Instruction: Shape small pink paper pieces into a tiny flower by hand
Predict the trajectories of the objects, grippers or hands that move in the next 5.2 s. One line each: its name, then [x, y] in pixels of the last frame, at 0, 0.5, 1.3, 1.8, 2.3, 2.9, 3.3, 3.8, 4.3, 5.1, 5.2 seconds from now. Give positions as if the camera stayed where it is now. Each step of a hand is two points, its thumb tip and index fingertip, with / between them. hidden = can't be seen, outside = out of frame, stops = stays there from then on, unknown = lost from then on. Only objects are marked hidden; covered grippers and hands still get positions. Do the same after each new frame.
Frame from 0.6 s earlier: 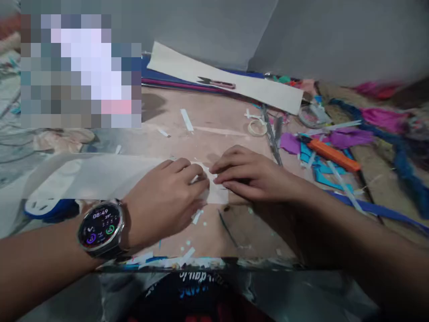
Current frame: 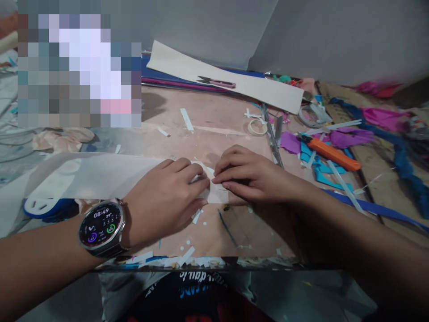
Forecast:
left hand: [204, 196]/[205, 186] [203, 193]/[203, 185] [201, 187]/[212, 173] [200, 189]/[206, 167] [201, 192]/[207, 186] [203, 191]/[208, 184] [201, 194]/[204, 188] [200, 192]/[208, 176] [201, 191]/[211, 172] [200, 194]/[213, 177] [201, 194]/[211, 176]
right hand: [224, 185]/[212, 184] [224, 185]/[211, 186] [227, 185]/[212, 188] [230, 184]/[212, 190] [228, 181]/[211, 183] [227, 181]/[208, 180] [228, 182]/[210, 183] [228, 182]/[212, 186] [231, 184]/[213, 190] [234, 185]/[216, 192] [236, 187]/[218, 195]

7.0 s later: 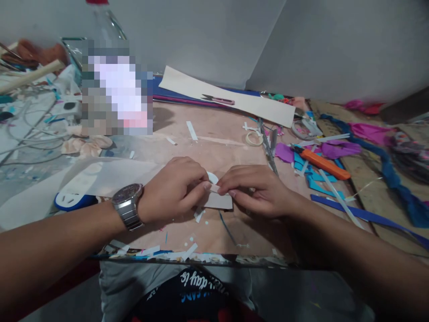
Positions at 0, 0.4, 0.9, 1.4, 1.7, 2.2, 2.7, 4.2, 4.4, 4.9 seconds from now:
long translucent white paper strip: [124, 174] [118, 173] [111, 174] [109, 170] [108, 171] [110, 171] [109, 173] stops
left hand: [210, 184]/[205, 191] [208, 177]/[207, 182] [206, 180]/[203, 183] [200, 166]/[198, 170] [198, 166]/[197, 171] [200, 170]/[201, 174] [204, 172]/[205, 176] [208, 174]/[205, 178] [210, 175]/[203, 181] [210, 177]/[207, 179]
right hand: [230, 193]/[219, 197] [216, 185]/[211, 175] [213, 187]/[208, 174] [209, 172]/[202, 161] [209, 171]/[201, 163] [212, 172]/[205, 172] [210, 172]/[206, 172] [210, 174]/[209, 178] [209, 173]/[210, 182] [211, 172]/[213, 179]

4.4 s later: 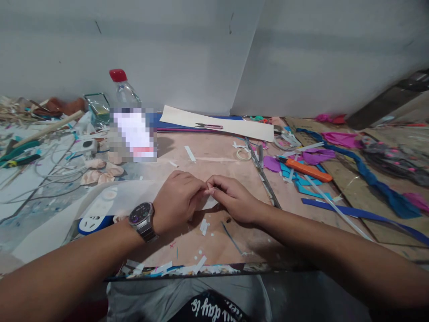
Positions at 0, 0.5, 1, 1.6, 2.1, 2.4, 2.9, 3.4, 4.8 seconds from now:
left hand: [209, 190]/[204, 196] [209, 192]/[207, 194] [204, 188]/[204, 193] [198, 181]/[201, 189] [203, 189]/[204, 195] [205, 190]/[204, 198] [195, 188]/[201, 192] [187, 182]/[192, 186] [195, 187]/[199, 191]

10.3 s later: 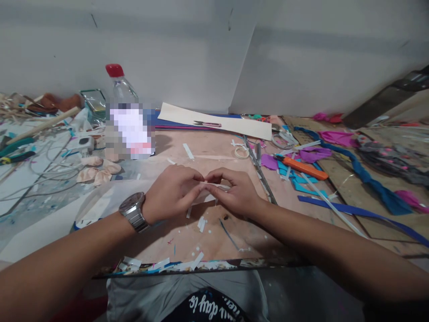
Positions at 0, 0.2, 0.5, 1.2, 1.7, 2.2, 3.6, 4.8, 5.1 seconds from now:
left hand: [205, 184]/[203, 184] [201, 180]/[199, 185] [202, 182]/[201, 185] [203, 184]/[201, 190] [202, 183]/[202, 189] [204, 183]/[204, 187] [203, 185]/[202, 188] [194, 189]/[199, 195] [191, 187]/[199, 193]

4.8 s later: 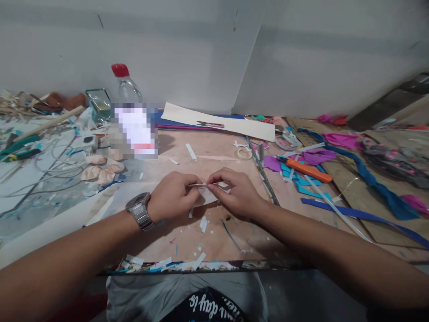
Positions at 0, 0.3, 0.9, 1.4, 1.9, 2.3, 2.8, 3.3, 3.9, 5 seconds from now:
left hand: [197, 189]/[202, 195] [194, 188]/[202, 194] [190, 183]/[198, 191] [186, 181]/[192, 183] [196, 185]/[204, 185] [203, 183]/[203, 190] stops

